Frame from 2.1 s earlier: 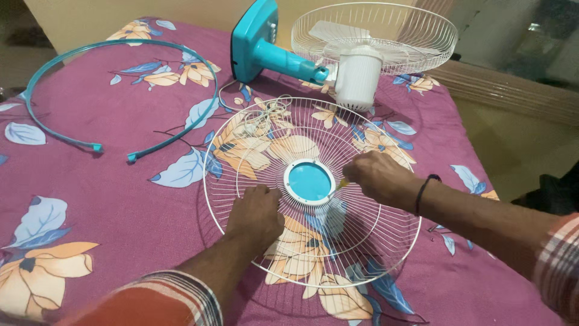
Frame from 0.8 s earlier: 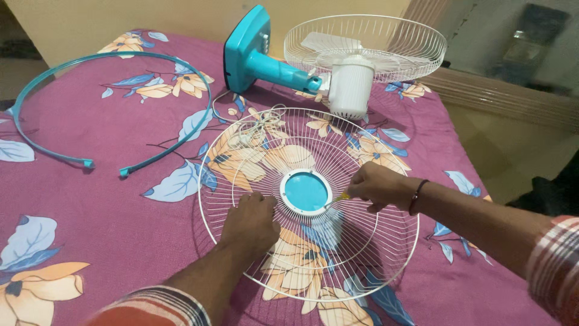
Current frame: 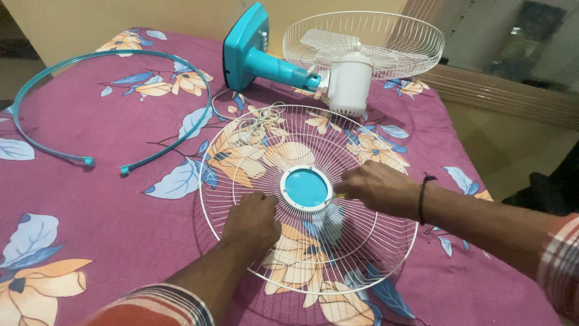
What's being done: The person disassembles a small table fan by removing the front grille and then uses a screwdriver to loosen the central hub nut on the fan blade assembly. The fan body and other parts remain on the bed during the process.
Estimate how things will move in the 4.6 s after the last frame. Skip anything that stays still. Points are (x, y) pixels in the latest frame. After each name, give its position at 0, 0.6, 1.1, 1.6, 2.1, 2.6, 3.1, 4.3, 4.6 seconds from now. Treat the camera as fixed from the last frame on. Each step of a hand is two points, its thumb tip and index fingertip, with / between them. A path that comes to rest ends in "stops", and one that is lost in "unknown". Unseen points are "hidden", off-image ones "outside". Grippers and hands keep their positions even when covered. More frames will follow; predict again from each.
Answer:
small yellow screwdriver: (339, 196) (354, 198) (351, 203) (352, 202) (342, 193) (331, 190) (341, 194) (336, 189) (338, 188)
left hand: (274, 223)/(270, 204) (277, 228)/(271, 207) (276, 228)/(270, 207) (277, 228)/(273, 207) (276, 224)/(270, 204) (283, 217)/(280, 193) (279, 217)/(275, 197) stops
right hand: (345, 198)/(337, 196) (362, 195)/(359, 204) (361, 198)/(356, 210) (361, 196)/(356, 209) (344, 187)/(352, 198) (334, 186)/(335, 187) (358, 189)/(335, 192) (341, 189)/(337, 189) (346, 184)/(334, 191)

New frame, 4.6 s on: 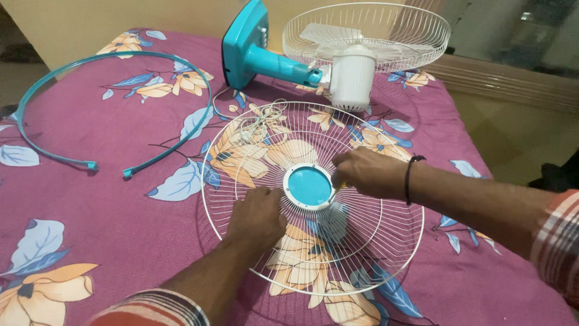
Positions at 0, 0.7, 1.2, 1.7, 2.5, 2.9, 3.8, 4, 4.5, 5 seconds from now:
small yellow screwdriver: (342, 186) (349, 184) (346, 184) (338, 190) (350, 186) (350, 186) (341, 188) (355, 173) (361, 197) (359, 201)
right hand: (351, 181)/(338, 188) (356, 179)/(351, 179) (350, 182)/(350, 181) (349, 179)/(336, 187) (356, 179)/(362, 181) (357, 180)/(355, 183) (355, 185)/(343, 187) (366, 175)/(358, 166) (371, 190)/(370, 200) (368, 196)/(368, 203)

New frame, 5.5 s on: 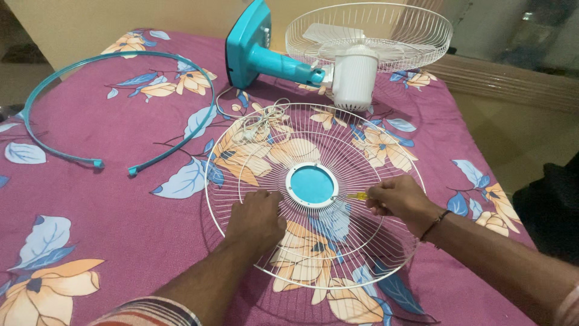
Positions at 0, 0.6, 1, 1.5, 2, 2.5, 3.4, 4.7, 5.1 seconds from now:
small yellow screwdriver: (360, 196) (343, 189) (356, 176) (366, 184) (343, 195) (345, 198) stops
tiny metal screw: (333, 198) (333, 198) (333, 198) (333, 198) (333, 198) (349, 186) (380, 163) (503, 190) (499, 199)
left hand: (280, 221)/(274, 202) (281, 220)/(274, 200) (301, 212)/(299, 188) (315, 208)/(311, 172) (292, 210)/(285, 181) (288, 211)/(281, 184) (341, 183)/(334, 167) (493, 180)/(477, 188) (495, 193)/(475, 199)
right hand: (369, 192)/(369, 201) (347, 184)/(344, 187) (365, 174)/(358, 173) (372, 186)/(376, 185) (340, 200)/(339, 192) (338, 199)/(336, 199) (386, 165)/(382, 161) (502, 196)/(491, 190) (500, 208)/(492, 207)

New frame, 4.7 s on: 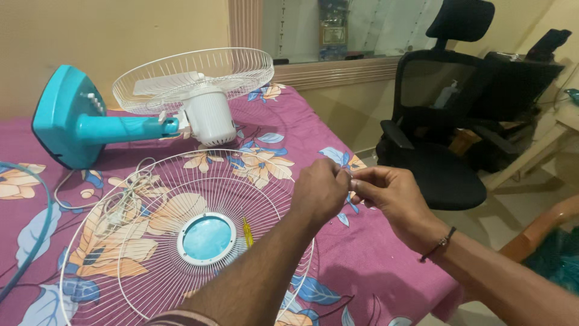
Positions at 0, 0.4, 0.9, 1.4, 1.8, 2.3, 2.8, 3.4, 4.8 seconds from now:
small yellow screwdriver: (247, 232) (247, 232) (247, 232) (247, 232) (247, 232) (247, 232) (247, 232) (255, 238) (215, 225)
tiny metal screw: (350, 180) (353, 186) (357, 199) (353, 216) (358, 216) hidden hidden hidden hidden
left hand: (343, 172)/(337, 180) (350, 181)/(341, 190) (318, 186)/(307, 176) (273, 227)/(256, 214) (284, 226)/(266, 213) (295, 225)/(277, 212) (247, 257)/(232, 247) (177, 283)/(163, 269) (182, 275)/(171, 262)
right hand: (353, 183)/(345, 180) (357, 192)/(353, 192) (359, 200)/(361, 202) (358, 217)/(358, 218) (366, 221)/(360, 215) (358, 192)/(353, 191) (303, 204)/(298, 204) (259, 242)/(263, 238) (227, 220)/(222, 234)

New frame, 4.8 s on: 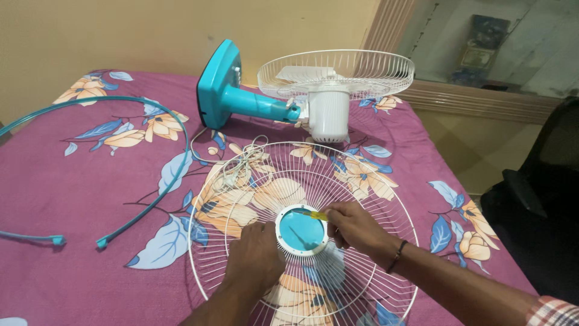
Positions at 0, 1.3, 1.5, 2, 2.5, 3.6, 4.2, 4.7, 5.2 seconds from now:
small yellow screwdriver: (317, 216) (301, 235) (303, 234) (301, 228) (295, 219) (305, 227) (303, 231) (302, 228) (294, 222)
left hand: (276, 248)/(270, 233) (268, 268)/(271, 244) (266, 268)/(272, 243) (266, 267)/(268, 247) (263, 268)/(266, 245) stops
right hand: (329, 215)/(320, 225) (313, 228)/(312, 242) (313, 229)/(313, 243) (309, 224)/(314, 231) (303, 216)/(304, 216) (315, 223)/(313, 228) (314, 227)/(312, 235) (309, 223)/(311, 227) (303, 219)/(303, 218)

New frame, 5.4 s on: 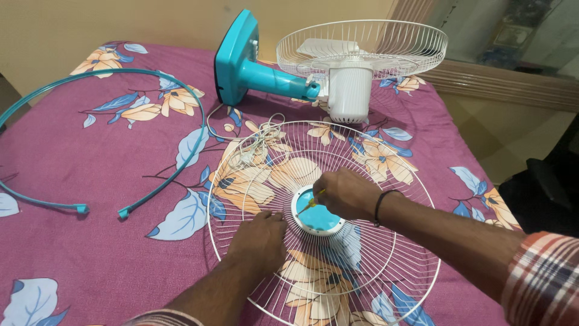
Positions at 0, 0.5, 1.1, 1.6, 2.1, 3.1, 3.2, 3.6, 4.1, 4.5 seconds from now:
small yellow screwdriver: (313, 202) (316, 206) (324, 215) (324, 218) (314, 203) (323, 215) (324, 216) (322, 212) (312, 206) (329, 208)
right hand: (324, 201)/(319, 200) (326, 209)/(318, 203) (334, 211)/(329, 225) (331, 214)/(331, 229) (319, 201)/(323, 203) (330, 210)/(329, 226) (330, 211)/(328, 227) (327, 210)/(336, 221) (319, 205)/(312, 204) (334, 206)/(336, 221)

